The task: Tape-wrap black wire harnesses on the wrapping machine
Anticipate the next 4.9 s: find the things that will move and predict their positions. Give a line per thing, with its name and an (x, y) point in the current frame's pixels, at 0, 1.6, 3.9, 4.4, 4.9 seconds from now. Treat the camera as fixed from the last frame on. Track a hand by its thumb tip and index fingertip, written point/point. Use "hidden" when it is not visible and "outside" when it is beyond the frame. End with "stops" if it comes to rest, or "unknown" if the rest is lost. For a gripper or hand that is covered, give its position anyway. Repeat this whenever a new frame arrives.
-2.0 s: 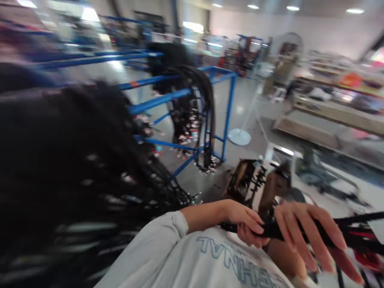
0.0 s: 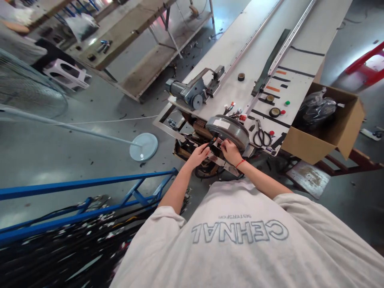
black wire harness: (215, 148) (216, 145) hidden hidden (224, 125)
dark green sliding clamp arm: (271, 64) (271, 64) (271, 64) (249, 99) (247, 102)
right hand: (220, 147)/(220, 146) (214, 138)/(215, 143) (235, 89)/(237, 91) (240, 89)/(246, 97) (243, 93)/(240, 97)

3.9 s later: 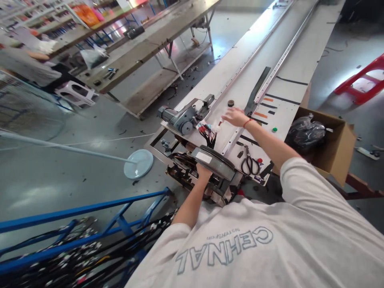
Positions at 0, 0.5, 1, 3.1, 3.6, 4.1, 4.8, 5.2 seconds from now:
black wire harness: hidden hidden (215, 148) (199, 187) (204, 174) (204, 174) (204, 175) (203, 181)
dark green sliding clamp arm: (257, 92) (236, 125) (236, 130) (225, 138) stops
right hand: (224, 116)/(227, 117) (229, 116)/(235, 122) (231, 120)/(229, 122) (239, 167)/(237, 160) (260, 155)/(277, 155) (263, 155)/(277, 154) stops

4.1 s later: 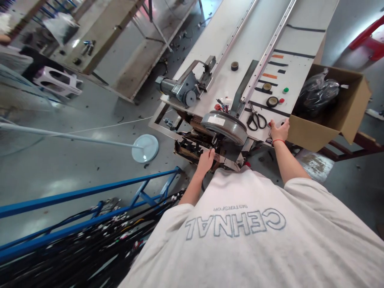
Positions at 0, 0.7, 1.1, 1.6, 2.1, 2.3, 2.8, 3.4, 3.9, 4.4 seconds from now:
black wire harness: (214, 144) (214, 145) (213, 151) (214, 150) (212, 150) (214, 150) (212, 153) (215, 148) (215, 146) (213, 153)
left hand: (213, 150)/(214, 157) (212, 151)/(213, 160) (213, 158)/(212, 165) (211, 154)/(214, 159) (209, 155)/(214, 160) (212, 153)/(215, 160) (212, 167)/(208, 175) (215, 152)/(216, 160) (214, 153)/(214, 161) (211, 172)/(210, 177)

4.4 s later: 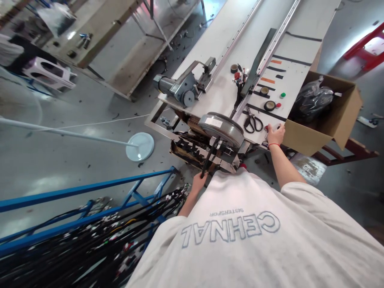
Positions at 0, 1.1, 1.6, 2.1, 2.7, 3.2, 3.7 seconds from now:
black wire harness: (210, 154) (213, 148) (209, 152) (210, 151) (213, 150) (236, 106) (234, 105)
left hand: (207, 173)/(205, 178) (211, 158)/(211, 164) (206, 174)/(204, 180) unknown
right hand: (269, 125)/(279, 124) (269, 125)/(278, 125) (267, 125)/(277, 125) (267, 125)/(276, 125) (266, 121)/(275, 116) (199, 106)/(209, 116) (252, 135)/(254, 134)

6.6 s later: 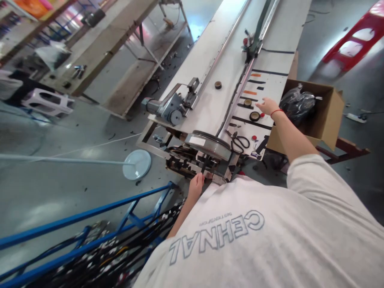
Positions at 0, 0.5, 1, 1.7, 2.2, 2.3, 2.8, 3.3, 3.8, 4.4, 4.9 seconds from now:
black wire harness: (224, 118) (217, 120) (223, 120) (225, 117) (224, 117) (223, 116) (223, 118) (223, 117) (222, 114) (224, 117) (226, 117)
left hand: (202, 173)/(203, 181) (193, 159)/(195, 167) (199, 167)/(200, 173) (203, 169)/(204, 175) (203, 171)/(203, 172) (202, 175)/(201, 178) (202, 175)/(201, 182) (204, 167)/(204, 174) (207, 172)/(207, 177) (201, 179)/(200, 187) (207, 172)/(208, 180)
right hand: (254, 105)/(260, 102) (203, 160)/(204, 160) (203, 161)/(197, 157) (227, 142)/(228, 137) (255, 132)/(271, 132) stops

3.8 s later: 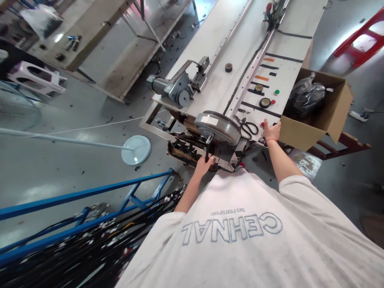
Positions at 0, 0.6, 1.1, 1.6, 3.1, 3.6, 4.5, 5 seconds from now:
black wire harness: (232, 98) (235, 101) (236, 102) (243, 96) (236, 105) stops
small cardboard tape core: hidden hidden hidden (225, 148) (221, 159) (221, 160) (209, 154) (199, 170)
left hand: (212, 157)/(211, 162) (207, 163)/(204, 171) (212, 157)/(213, 165) (210, 145)/(208, 143) (202, 168)/(202, 179) (221, 157)/(220, 167) (212, 154)/(212, 153) (199, 166)/(199, 164)
right hand: (264, 120)/(278, 121) (263, 121)/(279, 121) (263, 121)/(278, 122) (208, 104)/(216, 116) (215, 156)/(214, 156) (217, 156)/(224, 160) (233, 143)/(223, 152) (232, 151)/(228, 149)

